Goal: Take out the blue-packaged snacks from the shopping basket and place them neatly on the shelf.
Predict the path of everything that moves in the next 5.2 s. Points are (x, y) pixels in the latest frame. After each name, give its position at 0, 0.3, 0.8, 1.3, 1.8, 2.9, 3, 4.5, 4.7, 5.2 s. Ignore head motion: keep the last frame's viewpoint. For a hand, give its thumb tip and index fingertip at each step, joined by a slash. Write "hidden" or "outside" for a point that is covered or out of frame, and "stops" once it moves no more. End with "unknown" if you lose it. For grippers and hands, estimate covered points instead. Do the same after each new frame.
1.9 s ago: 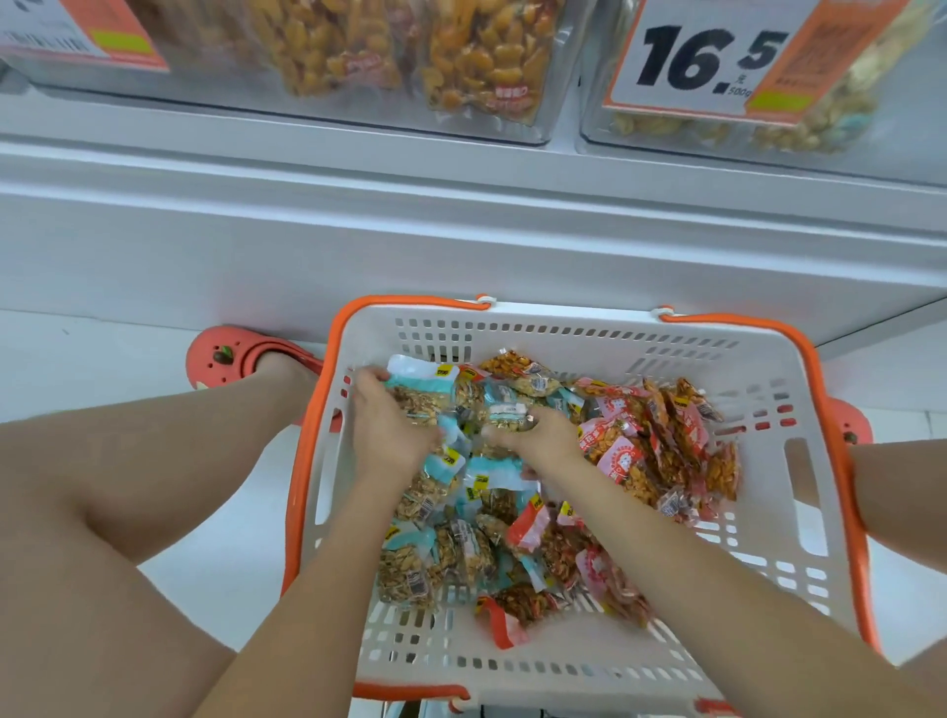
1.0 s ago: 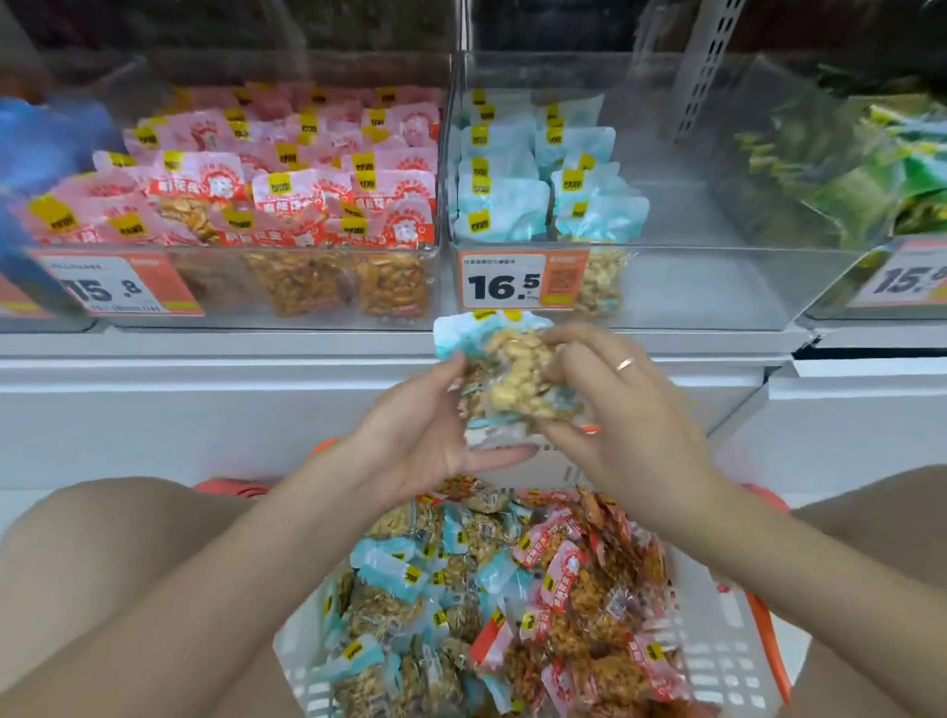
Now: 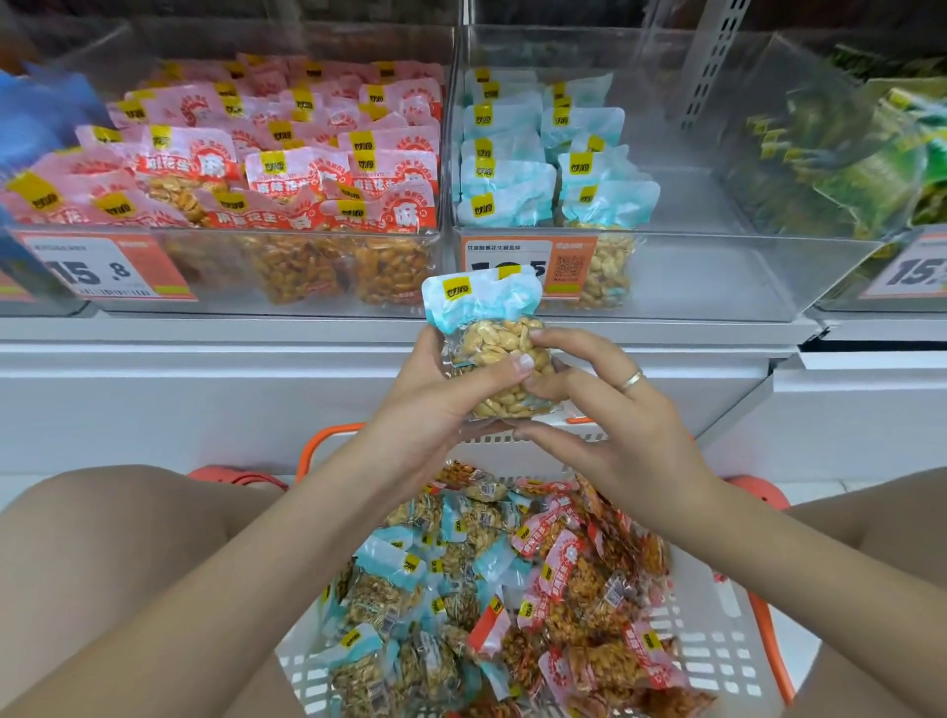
pair of blue peanut packets: (491, 340) (503, 330) (519, 343) (535, 333) (534, 329) (545, 356) (545, 352) (643, 118) (641, 119) (647, 124)
left hand: (530, 362)/(505, 310) (550, 385)/(499, 297) (556, 399)/(519, 309) (497, 304)/(537, 316) (551, 369)/(519, 319) (568, 411)/(512, 342) (570, 411)/(509, 336) (565, 255)/(549, 196) (566, 257)/(549, 202) (556, 257)/(557, 201)
right hand: (518, 417)/(528, 383) (531, 369)/(577, 305) (533, 366)/(567, 292) (559, 343)/(589, 279) (559, 351)/(583, 285) (520, 408)/(516, 323) (518, 397)/(520, 318) (629, 159)/(665, 105) (622, 153)/(645, 123) (626, 159)/(665, 125)

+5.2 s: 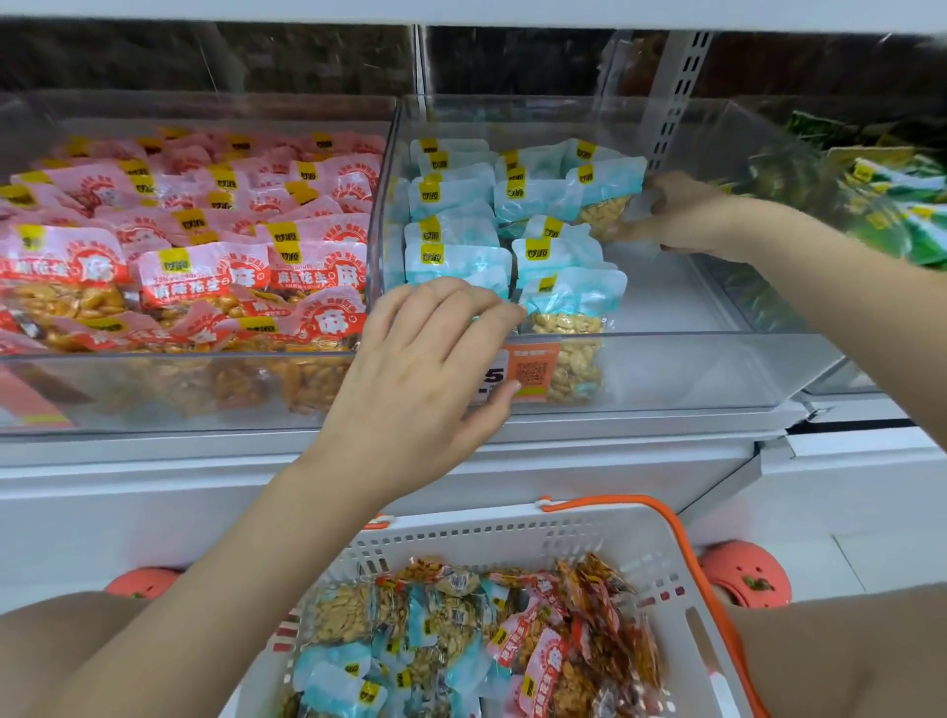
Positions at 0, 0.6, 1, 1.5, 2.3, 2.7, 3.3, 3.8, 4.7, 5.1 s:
pair of blue peanut packets: hidden hidden hidden hidden (422, 636) (488, 501) (431, 504) (483, 514) (442, 498) (445, 519)
left hand: (510, 368)/(507, 306) (441, 627)/(447, 587) outside/(406, 710) outside (373, 666)/(369, 567) (420, 557)/(404, 488) (452, 553)/(456, 503) (449, 528)/(464, 512) (468, 520)/(466, 500) (393, 455)/(499, 466)
right hand: (587, 231)/(626, 190) (537, 592)/(520, 562) outside/(449, 710) outside (472, 616)/(486, 589) (569, 487)/(554, 465) (605, 484)/(585, 468) (549, 523)/(580, 535) (522, 489)/(569, 489) (422, 617)/(433, 501)

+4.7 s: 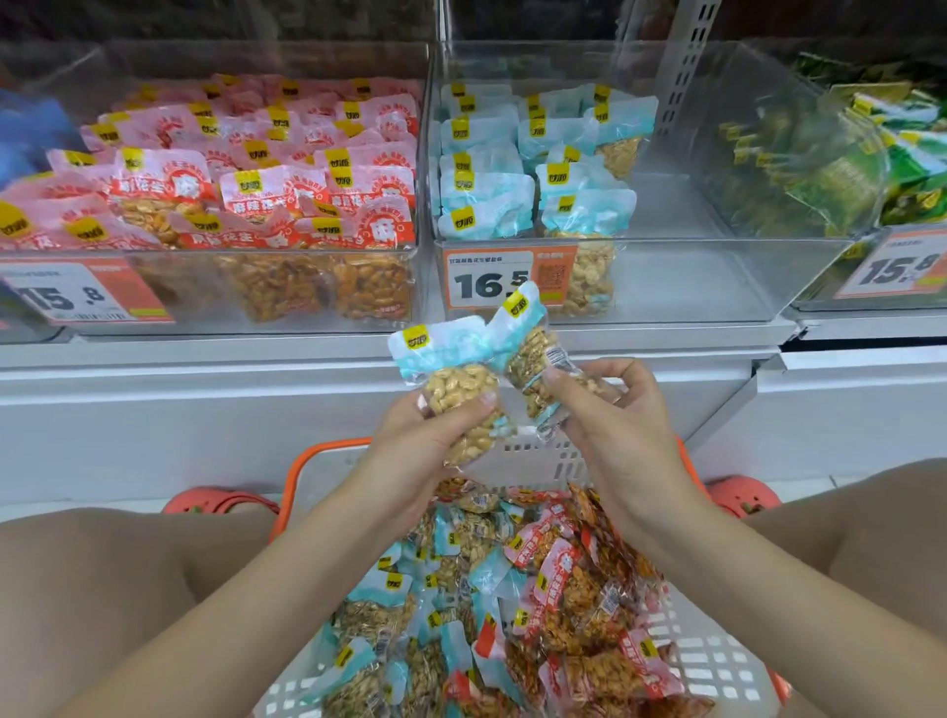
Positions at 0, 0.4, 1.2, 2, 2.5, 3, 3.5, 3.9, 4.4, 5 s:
pair of blue peanut packets: (476, 378) (481, 382) (511, 398) (519, 385) (527, 388) (525, 375) (573, 341) (722, 86) (630, 141) (624, 134)
left hand: (497, 397)/(495, 383) (440, 326)/(524, 352) (562, 464)/(563, 411) (558, 432)/(525, 373) (569, 431)/(529, 356) (554, 425)/(525, 365) (597, 402)/(537, 336) (558, 343)/(504, 266) (535, 378)/(520, 286) (529, 377)/(505, 287)
right hand: (544, 368)/(583, 368) (466, 447)/(471, 369) (521, 408)/(512, 360) (538, 370)/(526, 350) (546, 369)/(529, 353) (547, 373)/(553, 346) (546, 370)/(566, 300) (685, 86)/(738, 49) (600, 172)/(625, 144) (606, 200)/(655, 146)

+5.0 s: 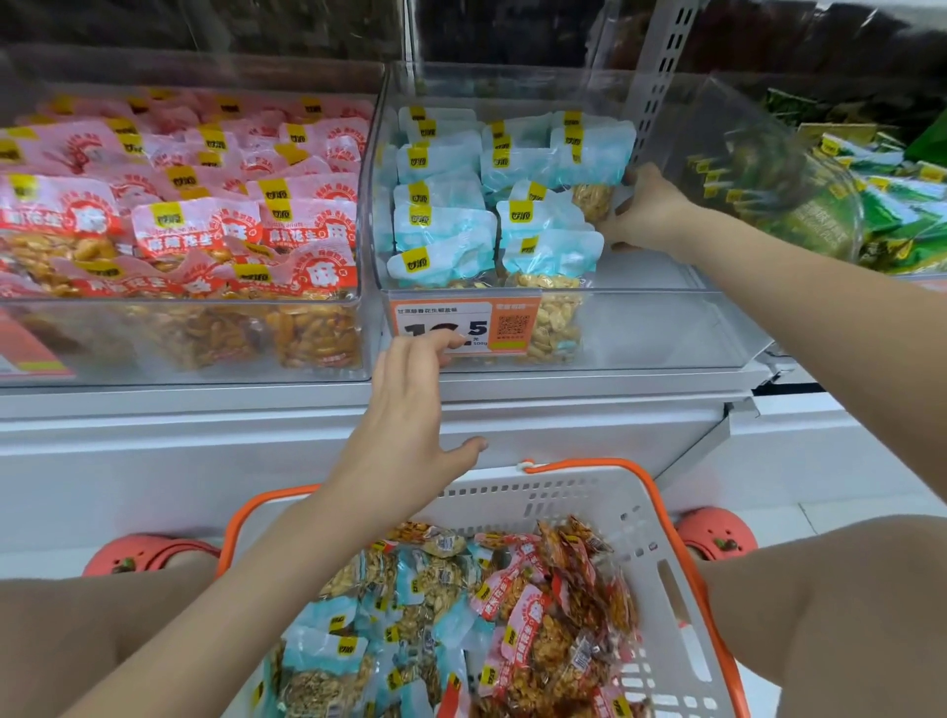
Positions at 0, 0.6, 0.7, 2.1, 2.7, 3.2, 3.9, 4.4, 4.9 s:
pair of blue peanut packets: hidden hidden hidden (391, 518) (434, 446) (473, 414) (473, 429) (485, 431) (669, 180)
left hand: (489, 433)/(463, 335) (402, 601)/(403, 548) (377, 640)/(384, 586) (331, 520)/(330, 492) (360, 392)/(427, 444) (425, 437)/(439, 417) (469, 483)/(462, 432) (478, 485)/(447, 389) (461, 399)/(451, 373)
right hand: (574, 232)/(625, 177) (502, 557)/(479, 538) (487, 589)/(461, 568) (462, 509)/(451, 467) (512, 417)/(503, 377) (518, 446)/(543, 422) (503, 410)/(461, 411) (466, 461)/(460, 427) (623, 191)/(643, 184)

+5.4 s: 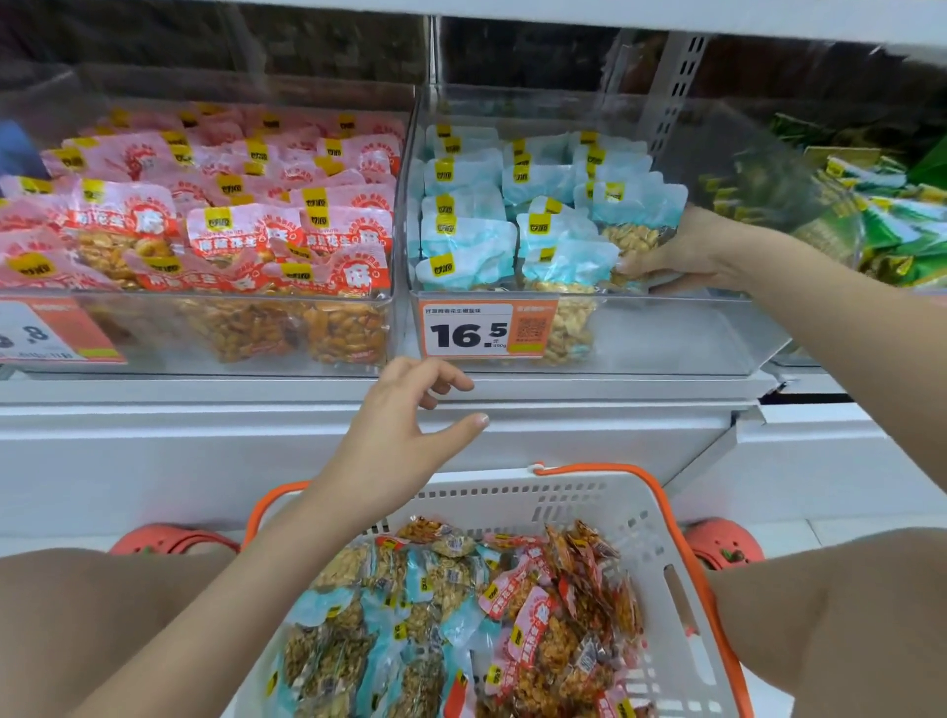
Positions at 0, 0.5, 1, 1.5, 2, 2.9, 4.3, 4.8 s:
pair of blue peanut packets: hidden hidden hidden hidden hidden (366, 626) (485, 500) (459, 459)
left hand: (487, 412)/(478, 388) (478, 412)/(469, 386) (470, 414)/(459, 386) (468, 424)/(463, 396) (411, 548)/(412, 526) (359, 608)/(365, 608) (506, 513)/(510, 448) (483, 468)/(478, 419)
right hand: (609, 271)/(613, 245) (610, 264)/(640, 212) (620, 259)/(655, 201) (621, 267)/(667, 199) (527, 504)/(525, 479) (461, 651)/(430, 574) (464, 433)/(465, 419) (481, 454)/(460, 443)

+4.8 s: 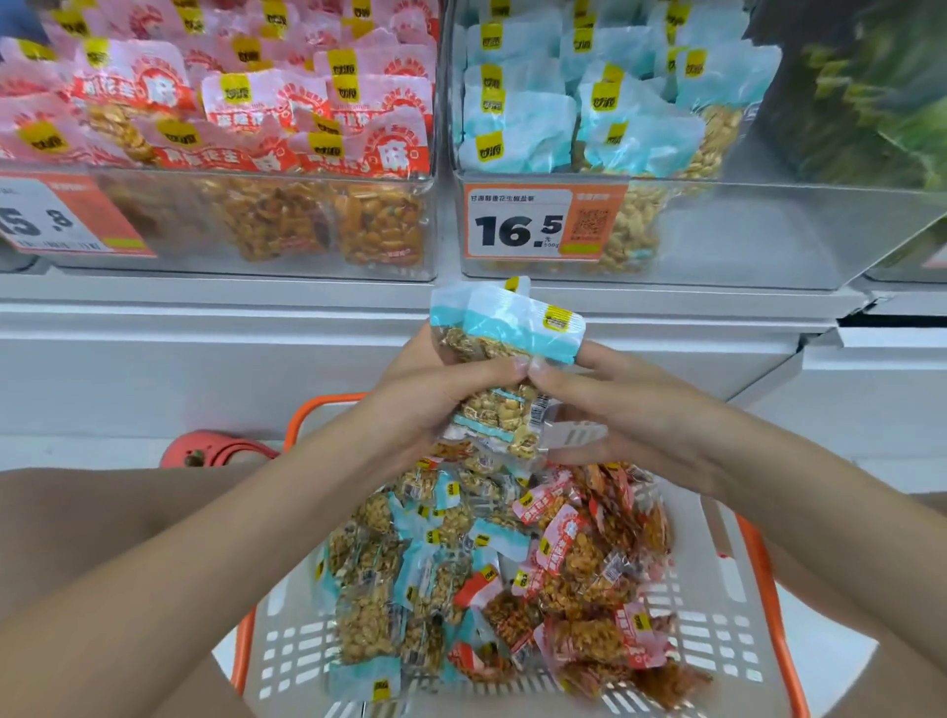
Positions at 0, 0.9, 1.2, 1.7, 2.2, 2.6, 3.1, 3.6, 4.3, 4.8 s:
pair of blue peanut packets: (503, 367) (500, 339) (515, 355) (506, 345) (497, 332) (503, 337) (541, 324) (550, 318) (785, 93) (738, 139)
left hand: (529, 377)/(523, 328) (446, 316)/(473, 327) (513, 350)/(517, 339) (514, 330)/(494, 301) (459, 306)/(480, 296) (454, 300)/(524, 305) (545, 360)/(487, 248) (563, 413)/(477, 250) (526, 315)/(528, 242) (528, 322)/(530, 251)
right hand: (529, 359)/(503, 352) (552, 346)/(571, 334) (534, 359)/(541, 338) (555, 322)/(506, 322) (539, 343)/(554, 333) (529, 369)/(548, 355) (502, 387)/(535, 291) (515, 344)/(507, 310) (745, 147)/(747, 121) (704, 206)/(701, 163)

